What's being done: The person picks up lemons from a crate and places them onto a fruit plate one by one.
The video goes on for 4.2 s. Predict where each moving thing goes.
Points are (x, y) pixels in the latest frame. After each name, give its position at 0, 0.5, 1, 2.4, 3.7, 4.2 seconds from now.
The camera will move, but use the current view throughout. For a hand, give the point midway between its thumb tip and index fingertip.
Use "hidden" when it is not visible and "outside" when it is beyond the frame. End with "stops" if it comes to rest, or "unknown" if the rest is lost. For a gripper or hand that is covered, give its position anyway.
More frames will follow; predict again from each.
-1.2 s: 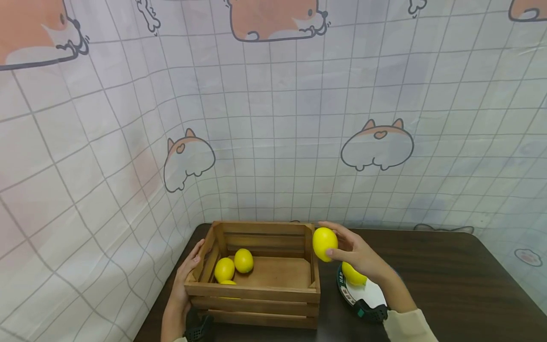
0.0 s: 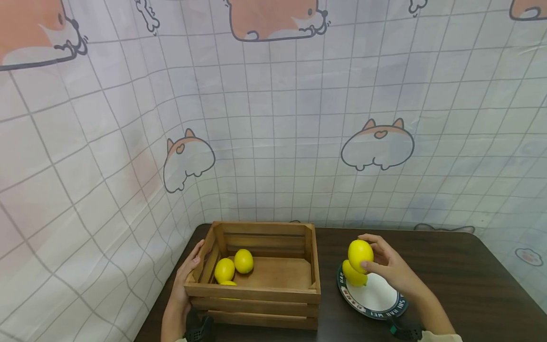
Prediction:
yellow lemon: (360, 256) (372, 260) (380, 264) (378, 269) (376, 269) (371, 265)
right hand: (356, 247) (366, 250) (374, 253) (371, 258) stops

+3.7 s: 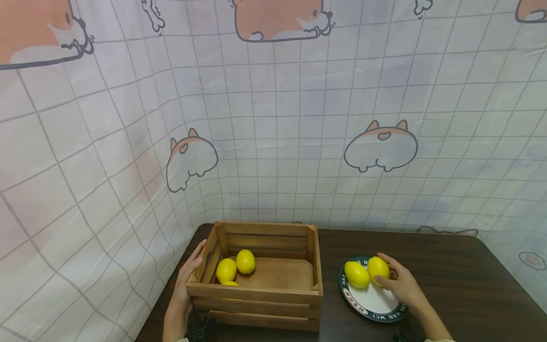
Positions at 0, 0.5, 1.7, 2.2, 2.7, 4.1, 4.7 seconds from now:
right hand: (371, 261) (371, 260) (378, 256) (368, 246) (350, 234) (277, 208) (249, 214)

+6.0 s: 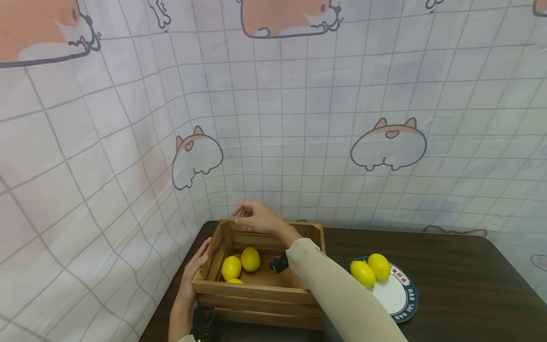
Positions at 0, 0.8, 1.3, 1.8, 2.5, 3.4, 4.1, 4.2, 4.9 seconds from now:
right hand: (236, 217) (233, 233) (243, 245) (249, 248) (247, 252) (248, 260) (248, 261) (248, 262) (251, 265)

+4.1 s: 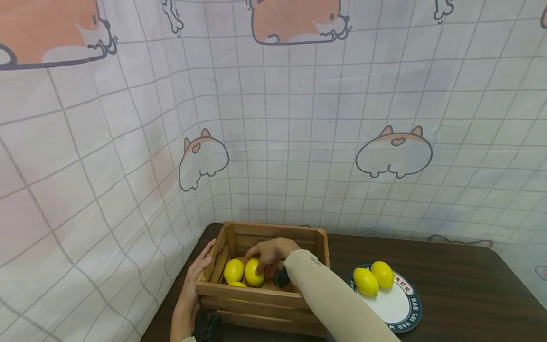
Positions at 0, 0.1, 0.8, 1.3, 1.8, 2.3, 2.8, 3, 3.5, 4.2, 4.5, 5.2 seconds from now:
yellow lemon: (255, 272) (255, 271) (256, 272) (253, 266) (251, 263) (250, 256) (246, 249) (247, 247) (250, 242) (259, 239) (266, 238) (277, 240)
right hand: (251, 264) (251, 265) (254, 269) (251, 264) (248, 260) (248, 254) (244, 249) (244, 247) (246, 241) (256, 235) (264, 234) (276, 236)

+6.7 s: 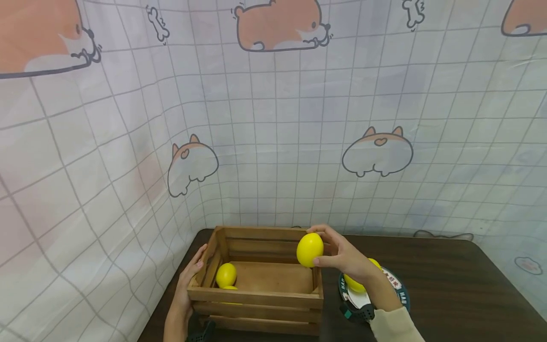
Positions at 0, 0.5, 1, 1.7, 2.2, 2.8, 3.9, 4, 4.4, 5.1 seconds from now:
yellow lemon: (309, 250) (323, 254) (335, 258) (347, 259) (358, 262) (373, 264) (388, 270) (390, 270) (394, 274) (396, 279)
right hand: (307, 244) (321, 247) (332, 250) (344, 252) (354, 254) (368, 255) (383, 262) (383, 262) (388, 265) (389, 271)

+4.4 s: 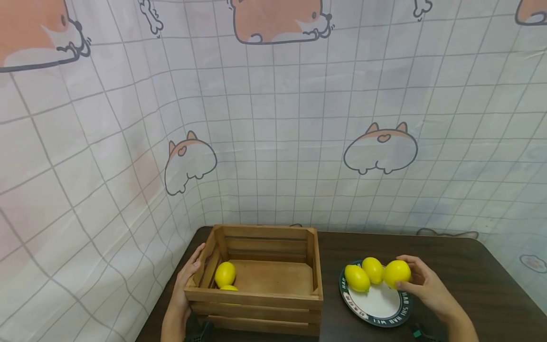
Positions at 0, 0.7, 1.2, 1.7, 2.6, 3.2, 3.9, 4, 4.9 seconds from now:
right hand: (390, 265) (391, 271) (392, 272) (391, 273) (390, 268) (389, 267) (394, 266) (395, 265) (391, 252)

